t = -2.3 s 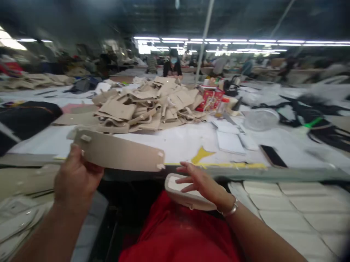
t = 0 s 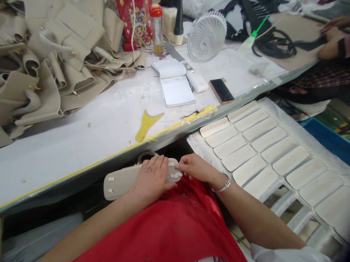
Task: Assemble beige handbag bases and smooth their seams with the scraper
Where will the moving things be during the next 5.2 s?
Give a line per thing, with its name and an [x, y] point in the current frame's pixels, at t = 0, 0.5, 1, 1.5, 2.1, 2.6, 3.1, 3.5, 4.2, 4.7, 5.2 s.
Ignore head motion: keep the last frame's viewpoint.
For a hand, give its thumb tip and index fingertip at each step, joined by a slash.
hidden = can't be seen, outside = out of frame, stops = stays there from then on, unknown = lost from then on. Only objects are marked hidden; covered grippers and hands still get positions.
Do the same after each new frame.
beige handbag body: hidden hidden [140, 191] [135, 190] [130, 190] [123, 191] [132, 189] [131, 190] [133, 190] [136, 191] [137, 193]
left hand: [173, 181]/[167, 159] [174, 181]/[167, 160] [165, 186]/[157, 160] [98, 184]/[99, 191] [93, 184]/[94, 192] [89, 175]/[90, 188] [98, 184]/[96, 197] [94, 185]/[96, 196] [95, 185]/[100, 194] [101, 184]/[102, 195] [102, 186]/[100, 196]
right hand: [176, 166]/[182, 171] [174, 166]/[182, 171] [170, 167]/[180, 173] [167, 166]/[180, 173] [162, 166]/[177, 172] [164, 166]/[177, 172] stops

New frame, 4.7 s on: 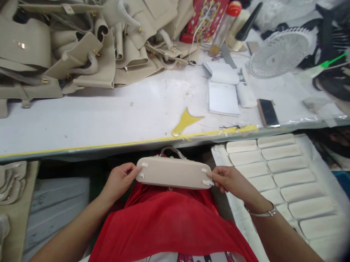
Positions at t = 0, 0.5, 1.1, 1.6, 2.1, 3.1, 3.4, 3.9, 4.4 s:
beige handbag body: [172, 186] [174, 188] [171, 186] [180, 188] hidden hidden hidden hidden [175, 188]
left hand: [141, 167]/[136, 176] [143, 169]/[136, 177] [139, 168]/[135, 175] [181, 181]/[180, 159] [203, 190]/[204, 165] [200, 191]/[202, 168] [199, 191]/[203, 169] [200, 190]/[202, 168] [156, 163]/[151, 155]
right hand: [206, 172]/[215, 181] [207, 175]/[215, 183] [203, 173]/[214, 182] [209, 175]/[215, 182] [213, 177]/[218, 184] [211, 175]/[217, 183] [211, 176]/[216, 184] [211, 175]/[217, 183] [207, 173]/[214, 172]

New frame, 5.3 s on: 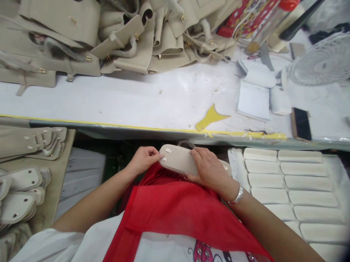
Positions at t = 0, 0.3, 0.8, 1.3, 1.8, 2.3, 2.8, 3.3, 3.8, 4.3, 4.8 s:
beige oval base panel: [189, 162] [193, 162] [197, 164] [195, 164] [193, 164] [194, 163] [190, 166] [196, 164] [198, 164] stops
left hand: [164, 155]/[159, 159] [164, 155]/[158, 159] [162, 154]/[158, 158] [161, 155]/[157, 158] [160, 155]/[156, 158] [160, 155]/[156, 158] [161, 156]/[155, 157] [162, 156]/[169, 146] [163, 156]/[166, 146] stops
right hand: [186, 173]/[190, 154] [172, 168]/[175, 148] [166, 166]/[171, 146] [163, 164]/[168, 144] [162, 163]/[166, 145] [162, 164]/[166, 144] [172, 154]/[173, 149] [177, 171]/[178, 150] [171, 169]/[172, 148] [166, 166]/[167, 147] [164, 165]/[165, 147]

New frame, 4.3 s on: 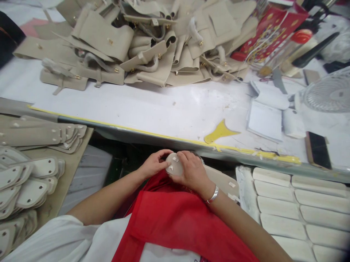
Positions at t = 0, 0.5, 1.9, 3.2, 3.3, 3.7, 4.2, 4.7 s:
beige oval base panel: [204, 177] [205, 179] [202, 173] [202, 176] [202, 177] [194, 173] [195, 176] [203, 179]
left hand: [171, 164]/[174, 154] [172, 166]/[175, 155] [174, 161]/[169, 166] [170, 167]/[174, 155] [172, 173]/[178, 159] [185, 184]/[195, 160] [185, 184]/[195, 173] [176, 185]/[188, 183]
right hand: [172, 174]/[176, 156] [171, 173]/[174, 156] [189, 177]/[194, 160] [177, 178]/[182, 157] [179, 178]/[183, 158] [193, 185]/[200, 164] [197, 189]/[195, 173] [220, 206]/[219, 192]

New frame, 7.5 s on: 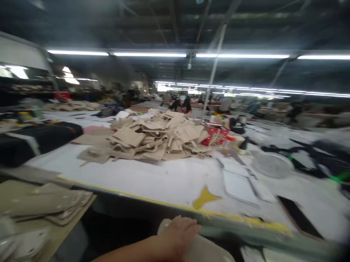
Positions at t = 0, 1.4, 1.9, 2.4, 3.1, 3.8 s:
beige oval base panel: [198, 247] [206, 243] [162, 218] [119, 193] outside outside
beige handbag body: hidden outside [157, 201] [137, 210] outside outside
left hand: outside/[196, 224] [199, 252]/[208, 217] unknown

